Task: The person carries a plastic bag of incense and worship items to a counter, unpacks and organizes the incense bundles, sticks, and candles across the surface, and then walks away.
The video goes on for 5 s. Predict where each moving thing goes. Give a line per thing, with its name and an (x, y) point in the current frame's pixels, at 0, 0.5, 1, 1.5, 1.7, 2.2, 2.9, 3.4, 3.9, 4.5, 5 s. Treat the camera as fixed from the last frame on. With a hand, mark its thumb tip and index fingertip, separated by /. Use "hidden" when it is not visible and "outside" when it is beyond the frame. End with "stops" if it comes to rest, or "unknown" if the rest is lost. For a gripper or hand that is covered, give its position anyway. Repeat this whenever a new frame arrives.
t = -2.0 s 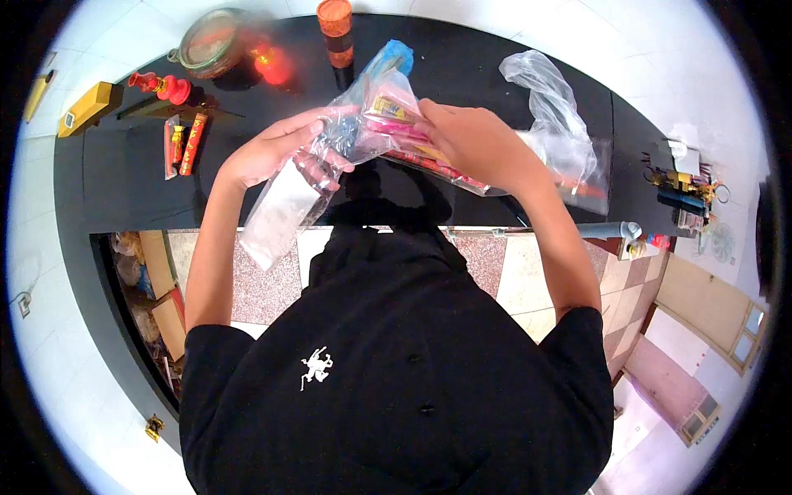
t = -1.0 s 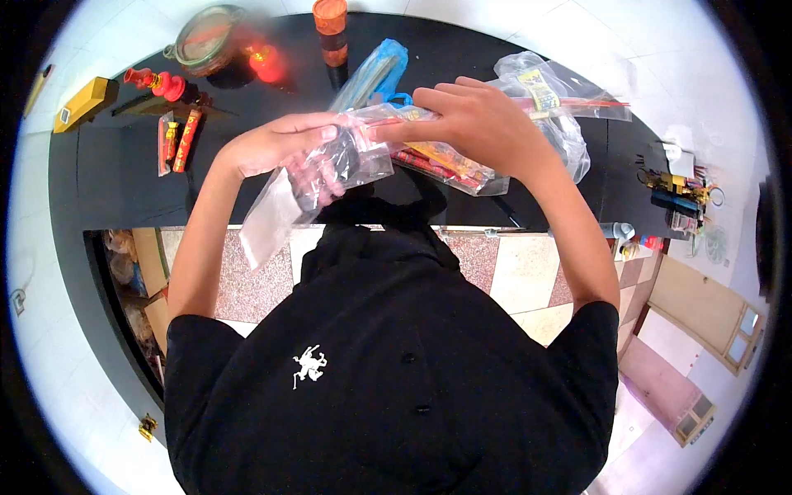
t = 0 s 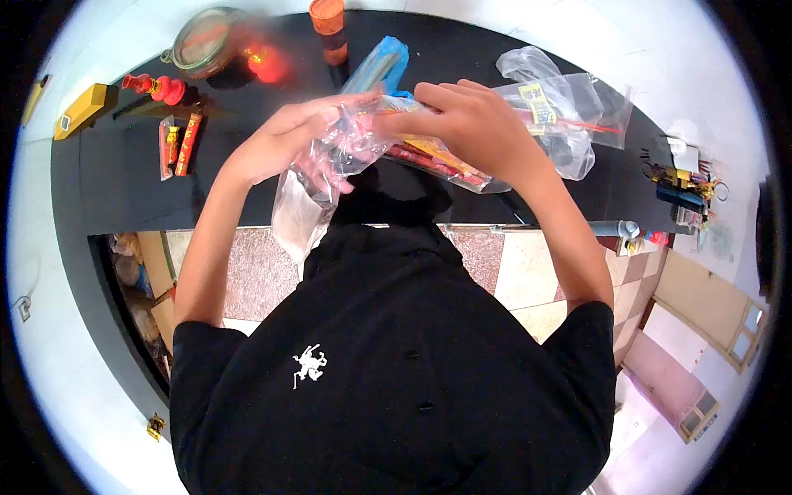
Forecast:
long clear plastic sleeve with white backing: (319, 173) (316, 165) (315, 163) (330, 168) (328, 172) (327, 181) (328, 196) (328, 193) (328, 183) (332, 166) (326, 163)
incense stick packet with yellow label: (507, 118) (496, 111) (503, 120) (505, 137) (496, 131) (504, 122) (467, 133) (433, 129) (400, 137) (353, 146) (336, 152)
left hand: (335, 109)/(368, 102) (346, 109)/(376, 104) (338, 114)/(362, 111) (349, 129)/(363, 122) (344, 127)/(358, 119) (348, 167)/(364, 144) (354, 163)/(363, 167) (353, 138)/(370, 143) (352, 126)/(368, 136) (353, 110)/(372, 118) (337, 100)/(358, 108)
right hand: (429, 126)/(375, 124) (407, 142)/(370, 146) (416, 138)/(372, 141) (390, 150)/(387, 116) (401, 149)/(392, 123) (406, 135)/(412, 97) (445, 144)/(453, 127) (455, 130)/(465, 115) (475, 115)/(497, 84) (421, 105)/(416, 90) (390, 105)/(391, 95)

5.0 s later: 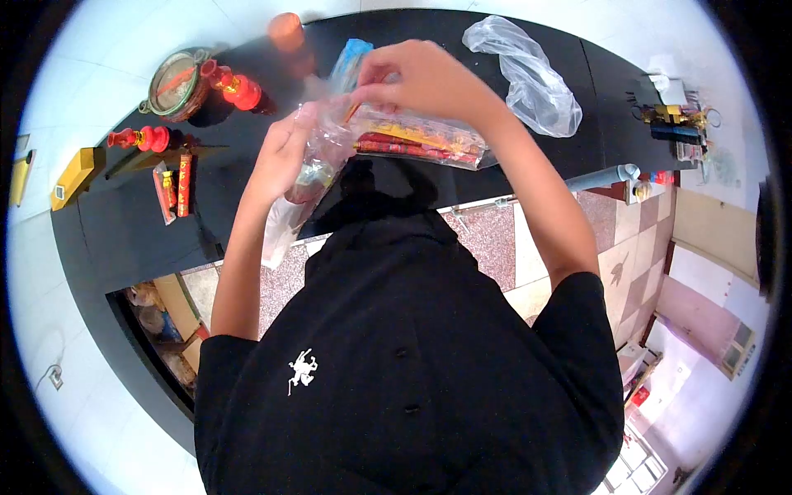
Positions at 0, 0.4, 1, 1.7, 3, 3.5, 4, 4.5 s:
long clear plastic sleeve with white backing: (314, 171) (346, 164) (389, 178) (441, 128) (351, 82) (346, 98) (349, 94) (250, 249)
incense stick packet with yellow label: (322, 158) (355, 154) (412, 164) (453, 125) (361, 66) (351, 79) (354, 83) hidden
clear pack of red and gold incense: (415, 140) (415, 140) (415, 140) (444, 150) (365, 86) (360, 96) (358, 103) (266, 240)
blue plastic bag of incense sticks: (349, 64) (349, 64) (349, 64) (349, 64) (382, 105) (384, 113) (388, 107) (309, 252)
translucent white plastic bag: (530, 77) (530, 77) (530, 77) (530, 77) (530, 77) (487, 107) (444, 185) (452, 203)
left hand: (311, 109)/(334, 113) (361, 105)/(375, 107) (438, 124)/(429, 126) (430, 162)/(431, 108) (354, 119)/(329, 88) (359, 130)/(329, 109) (374, 116)/(348, 105) (317, 288)/(301, 273)
right hand: (360, 103)/(360, 93) (392, 111)/(397, 105) (436, 159)/(440, 125) (457, 155)/(466, 103) (501, 82)/(514, 66) (484, 104)/(493, 82) (452, 196)/(440, 188) (441, 199)/(445, 193)

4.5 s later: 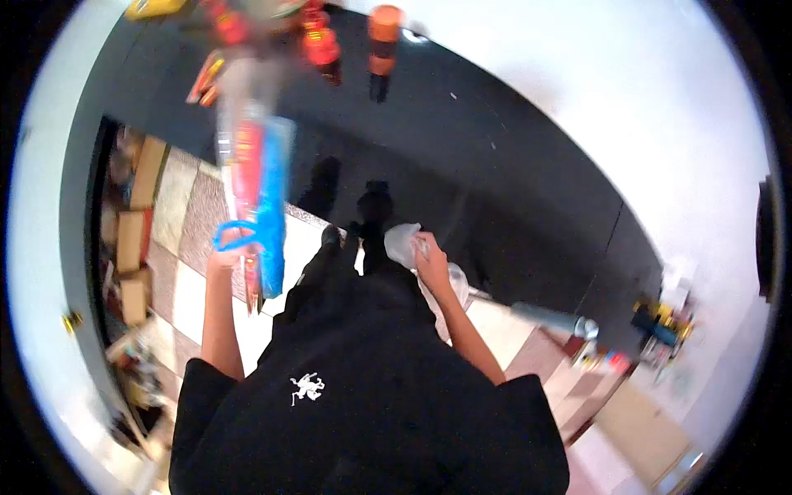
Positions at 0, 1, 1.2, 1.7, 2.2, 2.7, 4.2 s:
long clear plastic sleeve with white backing: (233, 167) (253, 196) (245, 185) (229, 166) hidden hidden hidden
blue plastic bag of incense sticks: (272, 204) (255, 181) (259, 182) hidden hidden hidden hidden
translucent white plastic bag: (418, 257) (330, 155) (329, 156) (332, 155) (327, 162) (321, 164) (329, 170)
left hand: (257, 241)/(255, 220) (252, 192)/(263, 184) (246, 193)/(262, 179) (258, 183)/(252, 175) (212, 179)/(211, 174) (230, 99)/(215, 79) (217, 163)/(216, 158)
right hand: (411, 247)/(418, 246) (287, 163)/(294, 159) (287, 164)/(295, 159) (291, 163)/(299, 158) (287, 168)/(289, 163) (281, 170)/(282, 163) (290, 167)/(289, 160)

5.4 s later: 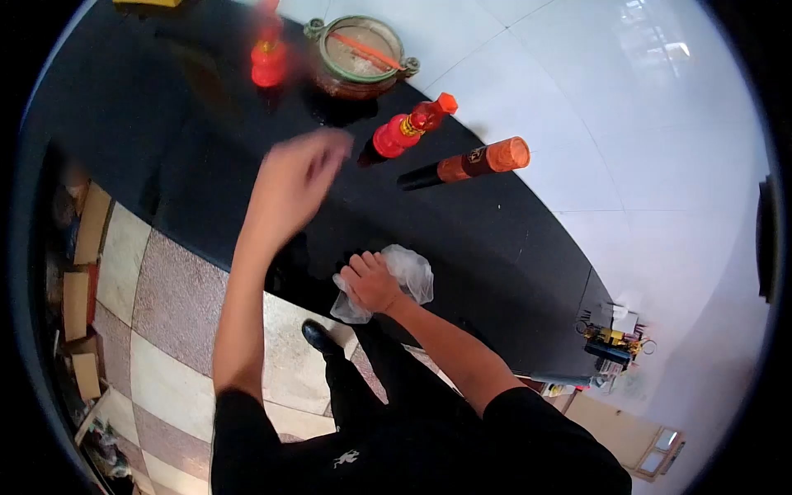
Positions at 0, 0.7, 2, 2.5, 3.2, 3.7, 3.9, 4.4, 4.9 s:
translucent white plastic bag: (389, 280) (391, 280) (381, 291) (388, 286) outside outside outside hidden hidden
thin red-orange stick: (365, 51) (413, 26) hidden hidden hidden hidden hidden hidden hidden
left hand: (339, 165)/(345, 158) (395, 30)/(402, 19) (217, 246)/(214, 242) (265, 371)/(273, 371) outside/(158, 494) outside outside unknown
right hand: (348, 288)/(344, 273) (348, 285)/(345, 273) (343, 282)/(349, 276) (346, 276)/(355, 272) outside outside outside outside unknown

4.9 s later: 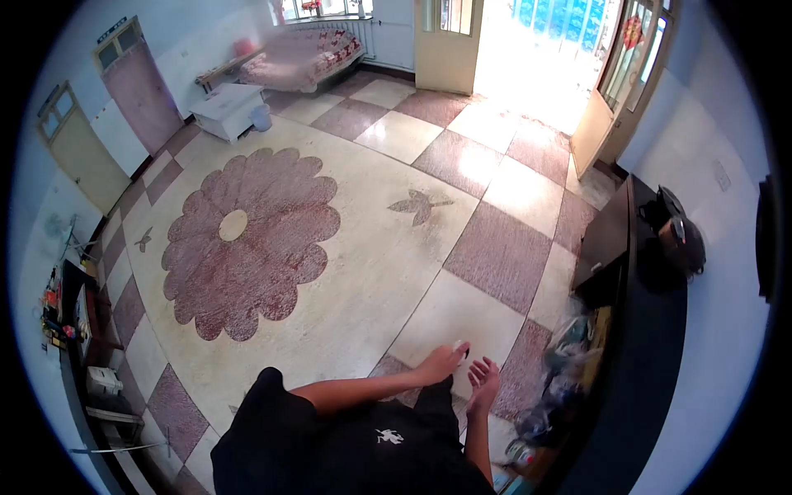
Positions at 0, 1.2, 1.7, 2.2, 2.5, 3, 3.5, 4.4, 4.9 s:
translucent white plastic bag: (463, 351) hidden hidden hidden hidden (578, 59) (566, 48) (549, 33) hidden
translucent plastic strip door curtain: (544, 62) (544, 62) (544, 62) (544, 62) (544, 62) (561, 35) (578, 40) (558, 42) (545, 43)
left hand: (466, 345)/(456, 357) (582, 152)/(580, 158) (512, 125)/(512, 131) (544, 77)/(543, 81) (556, 63)/(556, 65) (562, 37)/(563, 33) (569, 43)/(571, 42) (542, 33)/(542, 34) (545, 51)/(545, 53)
right hand: (493, 364)/(485, 356) (607, 198)/(601, 195) (582, 130)/(581, 132) (580, 126)/(579, 131) (573, 90)/(572, 94) (576, 58)/(575, 58) (563, 50)/(562, 53) (551, 33)/(549, 34) (533, 46)/(534, 47)

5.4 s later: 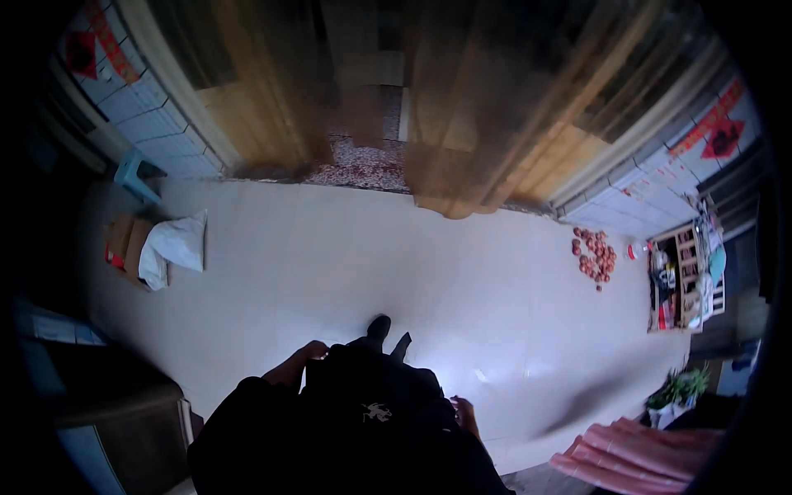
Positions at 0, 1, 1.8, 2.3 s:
translucent plastic strip door curtain: (396, 99) (366, 38) outside (473, 6)
left hand: (332, 354)/(331, 356) (399, 129)/(396, 132) (304, 107)/(296, 111) (314, 88)/(314, 90)
right hand: (456, 395)/(453, 396) (386, 69)/(377, 71) outside outside

